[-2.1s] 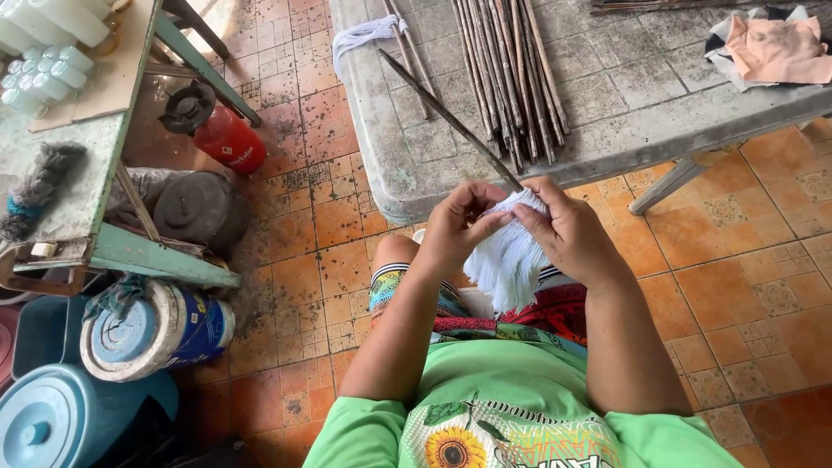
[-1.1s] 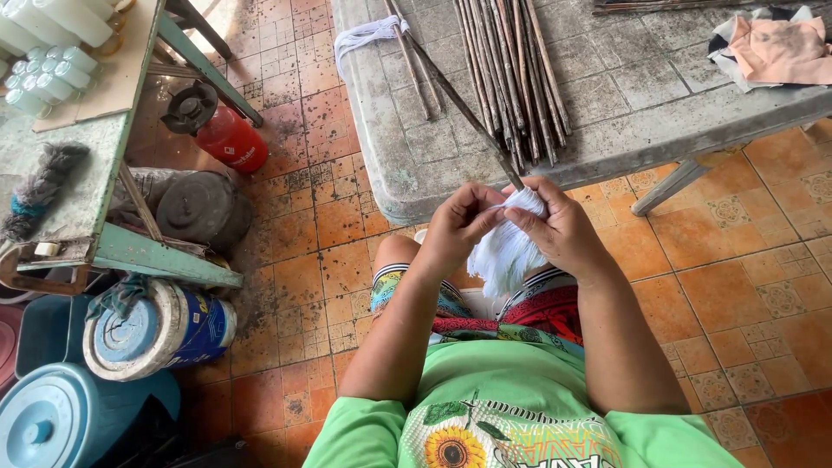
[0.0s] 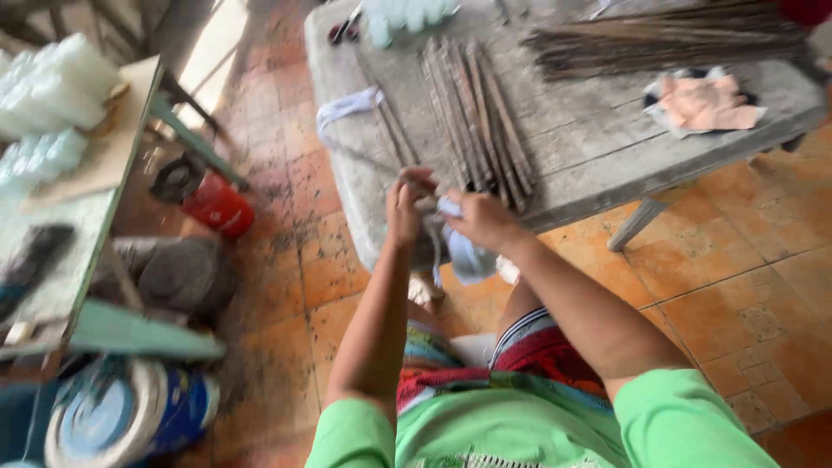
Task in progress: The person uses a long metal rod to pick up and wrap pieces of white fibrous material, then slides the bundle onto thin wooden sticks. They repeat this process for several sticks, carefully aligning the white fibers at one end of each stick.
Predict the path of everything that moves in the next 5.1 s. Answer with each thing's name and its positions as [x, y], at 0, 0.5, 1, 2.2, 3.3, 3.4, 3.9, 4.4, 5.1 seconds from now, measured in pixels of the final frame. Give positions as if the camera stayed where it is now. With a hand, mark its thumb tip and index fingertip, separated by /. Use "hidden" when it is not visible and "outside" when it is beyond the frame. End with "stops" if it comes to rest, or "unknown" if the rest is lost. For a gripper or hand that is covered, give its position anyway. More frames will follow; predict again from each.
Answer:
bundle of white strings: [465, 244] [472, 266] stops
left hand: [411, 182]/[431, 171] [420, 194]/[435, 186] [421, 202]/[435, 185] [425, 195]/[435, 187] stops
right hand: [438, 216]/[451, 203] [447, 225]/[452, 224] [448, 222]/[448, 213] stops

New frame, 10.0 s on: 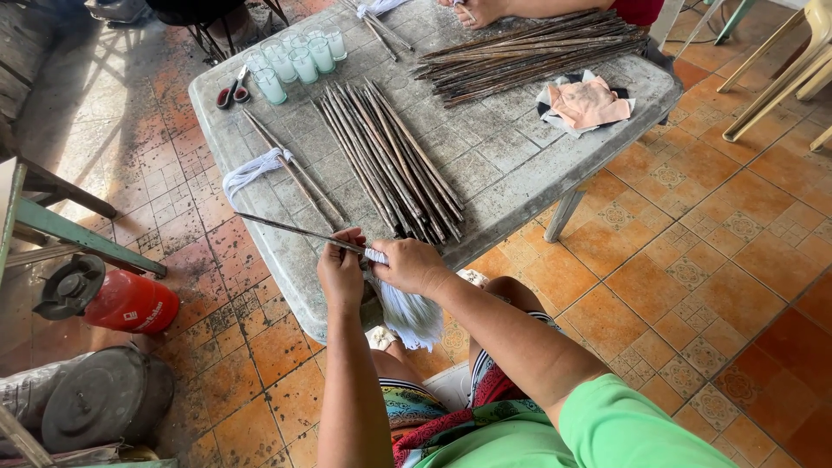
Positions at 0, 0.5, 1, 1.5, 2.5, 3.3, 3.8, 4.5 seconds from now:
bundle of white strings: [408, 304] [409, 304] [409, 304] [408, 304] [407, 306] [401, 310] [399, 324] [396, 324]
left hand: [349, 241]/[357, 230] [349, 241]/[357, 231] [349, 238]/[354, 227] [348, 238]/[356, 227] [348, 242]/[355, 231] [351, 226]/[351, 211] [384, 181]/[357, 172] [394, 173]/[361, 167]
right hand: [373, 265]/[371, 249] [373, 265]/[373, 250] [372, 265]/[371, 249] [373, 264]/[371, 248] [372, 266]/[370, 250] [372, 276]/[374, 262] [369, 282]/[375, 276] [370, 278]/[370, 275]

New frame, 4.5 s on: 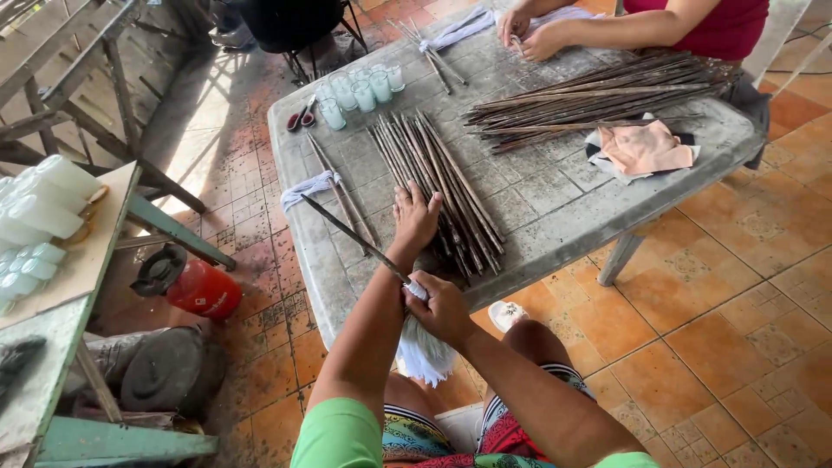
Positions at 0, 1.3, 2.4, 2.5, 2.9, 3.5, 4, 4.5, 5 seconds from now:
long thin dark stick: [368, 247] [372, 232] [372, 230] [374, 229] stops
bundle of white strings: [424, 338] [425, 322] stops
left hand: [441, 192]/[412, 184] [394, 227]/[396, 214] [399, 238]/[388, 220] [400, 237]/[390, 220] [401, 238]/[391, 220] [402, 238]/[394, 221] [402, 238]/[395, 223] [404, 239]/[399, 225] [405, 238]/[406, 228]
right hand: [405, 290]/[406, 287] [408, 280]/[412, 277] [409, 276]/[412, 274] [409, 275]/[413, 274] [410, 277]/[413, 274] [411, 274]/[414, 273] stops

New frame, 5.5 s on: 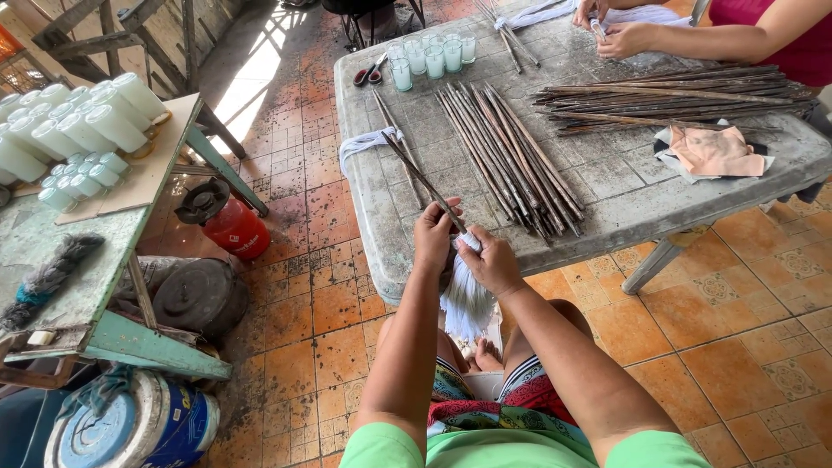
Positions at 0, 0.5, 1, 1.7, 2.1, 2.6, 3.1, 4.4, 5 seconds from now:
long thin dark stick: [433, 192] [434, 192] [428, 197] [483, 217] [491, 208] [491, 213] [476, 226] [481, 215] [480, 213]
bundle of white strings: [468, 287] [468, 287] [469, 287] [558, 298] [544, 305] [541, 309] [540, 317] [537, 306] [534, 311]
left hand: [455, 208]/[455, 199] [455, 208]/[456, 199] [459, 209]/[461, 201] [516, 300]/[516, 254] [528, 271]/[528, 266] [515, 271]/[512, 270] [488, 253]/[493, 257] [511, 277]/[513, 272] [521, 278]/[517, 278]
right hand: [461, 242]/[464, 240] [462, 241]/[465, 241] [456, 244]/[462, 236] [557, 245]/[549, 241] [548, 262]/[542, 247] [537, 277]/[532, 262] [524, 283]/[526, 281] [528, 273]/[528, 265] [523, 271]/[521, 267]

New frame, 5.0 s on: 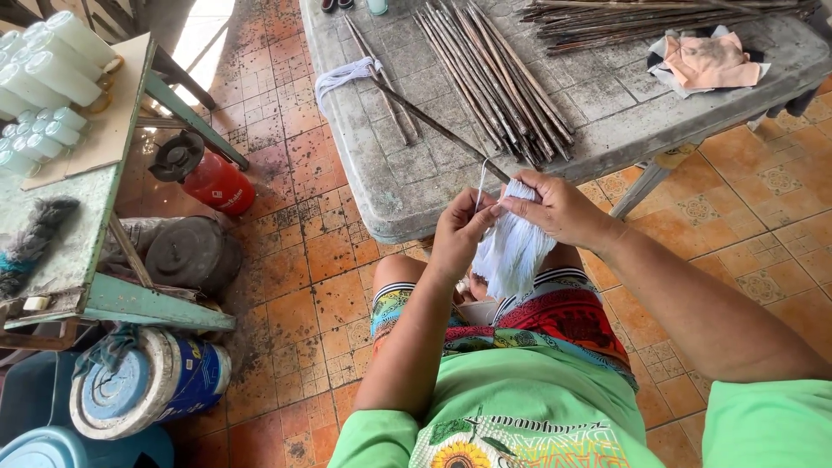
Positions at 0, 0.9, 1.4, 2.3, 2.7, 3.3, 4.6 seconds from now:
long thin dark stick: [455, 139] [450, 155] [448, 152] [454, 159] stops
left hand: [501, 206]/[497, 207] [466, 182]/[468, 188] [499, 213]/[494, 202] [487, 201]/[486, 196] [469, 190]/[470, 190] [511, 219]/[502, 202] [510, 215]/[503, 206]
right hand: [503, 199]/[501, 194] [507, 209]/[511, 210] [511, 206]/[505, 192] [510, 211]/[508, 208] [508, 213]/[508, 209] [512, 212]/[514, 210] [505, 204]/[506, 208]

